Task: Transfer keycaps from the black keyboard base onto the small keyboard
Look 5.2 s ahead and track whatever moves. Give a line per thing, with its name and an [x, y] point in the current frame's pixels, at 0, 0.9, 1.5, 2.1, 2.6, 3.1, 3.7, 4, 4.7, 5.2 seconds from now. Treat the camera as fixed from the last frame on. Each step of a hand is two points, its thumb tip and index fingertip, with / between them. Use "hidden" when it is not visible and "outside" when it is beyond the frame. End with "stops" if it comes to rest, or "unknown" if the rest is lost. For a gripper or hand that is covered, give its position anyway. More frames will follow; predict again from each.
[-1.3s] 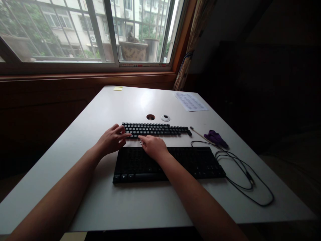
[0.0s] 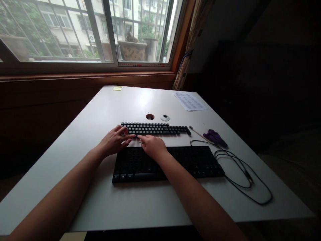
left hand: [130, 141]/[136, 136] [130, 140]/[137, 136] [128, 140]/[136, 137] [128, 140]/[136, 137] [126, 137]/[133, 133] [119, 131]/[124, 129] stops

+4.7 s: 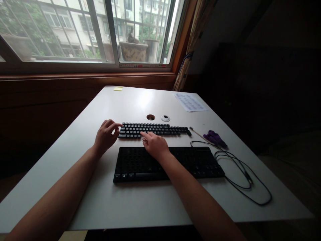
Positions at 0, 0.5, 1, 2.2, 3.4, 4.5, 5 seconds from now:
wire keycap puller with black handle: [144, 141] [142, 143] [146, 140] [161, 163] [164, 159] hidden hidden
black keycap: hidden hidden hidden hidden hidden [149, 156] [147, 148]
left hand: [117, 129]/[122, 127] [118, 129]/[123, 128] [118, 129]/[123, 127] [130, 151]/[128, 153] [145, 156]/[147, 152] [146, 161]/[147, 156] [141, 144]/[145, 146]
right hand: [144, 141]/[141, 133] [144, 143]/[139, 136] [146, 138]/[142, 131] [155, 157]/[157, 164] [168, 152]/[165, 156] [153, 162]/[150, 155] [151, 151]/[150, 147]

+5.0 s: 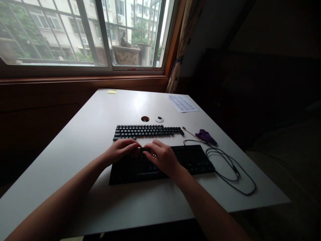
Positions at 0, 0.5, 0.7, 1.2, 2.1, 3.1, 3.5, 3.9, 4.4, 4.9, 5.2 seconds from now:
wire keycap puller with black handle: hidden hidden hidden [143, 144] [142, 143] [142, 143] [142, 144] [142, 144] [145, 138] [160, 146] [159, 156]
black keycap: [142, 149] [141, 142] [140, 141] [139, 141] [136, 138] stops
left hand: [136, 145]/[140, 148] [118, 131]/[119, 133] [120, 133]/[121, 135] [127, 142]/[131, 139] [128, 144]/[134, 138] [127, 144]/[135, 138] [127, 144]/[135, 137] [128, 144]/[134, 137] [126, 142]/[127, 141] [131, 155]/[130, 157] [132, 155]/[132, 157]
right hand: [146, 152]/[145, 148] [142, 143]/[141, 141] [141, 142]/[141, 140] [143, 144]/[139, 141] [141, 143]/[137, 138] [141, 143]/[137, 138] [142, 143]/[138, 137] [142, 143]/[138, 138] [145, 136]/[142, 131] [166, 132]/[161, 139] [159, 150]/[158, 157]

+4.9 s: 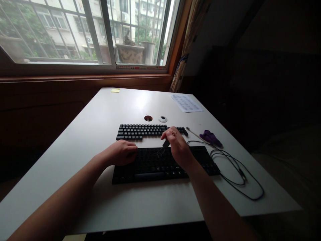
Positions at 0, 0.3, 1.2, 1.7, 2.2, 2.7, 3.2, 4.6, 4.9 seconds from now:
wire keycap puller with black handle: [164, 147] [162, 157] [163, 162] [162, 160] [159, 158] [161, 159] [161, 156] stops
left hand: [134, 154]/[133, 156] [135, 155]/[134, 156] [135, 155]/[135, 156] [141, 159]/[148, 157] unknown
right hand: [170, 132]/[165, 139] [163, 150]/[161, 158] [160, 155]/[161, 160] [165, 150]/[164, 155] [164, 147]/[163, 152] [166, 146]/[165, 152] stops

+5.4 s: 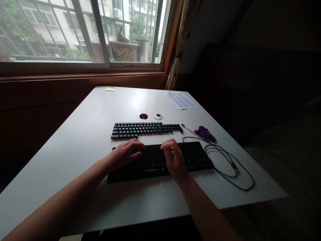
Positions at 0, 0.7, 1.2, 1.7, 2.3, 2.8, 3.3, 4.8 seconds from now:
wire keycap puller with black handle: [161, 150] [160, 167] [151, 151] [145, 141] [145, 141] stops
black keycap: [143, 150] [145, 155] [144, 139] [142, 138] [139, 136] stops
left hand: [140, 154]/[143, 148] [142, 158]/[146, 145] [127, 138]/[129, 138] [132, 143]/[134, 142] [132, 143]/[135, 137] stops
right hand: [166, 148]/[162, 150] [151, 160]/[145, 155] [147, 142]/[144, 139] [144, 139]/[142, 138] [145, 140]/[141, 137] [143, 139]/[141, 135] stops

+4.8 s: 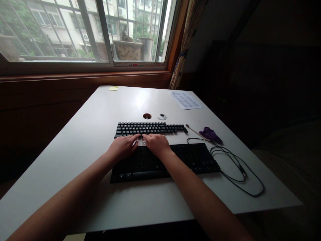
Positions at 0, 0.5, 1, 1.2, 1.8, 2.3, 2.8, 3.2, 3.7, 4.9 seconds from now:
wire keycap puller with black handle: [145, 141] [148, 140] [166, 142] [163, 153] [164, 158] [166, 155] [162, 155] [160, 152] [161, 149] [164, 152]
black keycap: hidden hidden hidden hidden hidden hidden [152, 158] [150, 154] [147, 146] [153, 146]
left hand: [137, 143]/[140, 135] [136, 143]/[139, 134] [135, 143]/[136, 142] [135, 143]/[134, 144] [135, 143]/[135, 144] [135, 143]/[135, 144] [151, 162]/[152, 155] [148, 156]/[149, 153] [144, 150]/[147, 147] [145, 149]/[143, 148]
right hand: [145, 139]/[143, 136] [147, 136]/[145, 131] [169, 130]/[166, 139] [163, 144]/[166, 155] [157, 153]/[163, 161] [165, 145]/[166, 154] [166, 146]/[165, 151] [164, 146]/[163, 151] [170, 146]/[166, 150] [156, 149]/[155, 145]

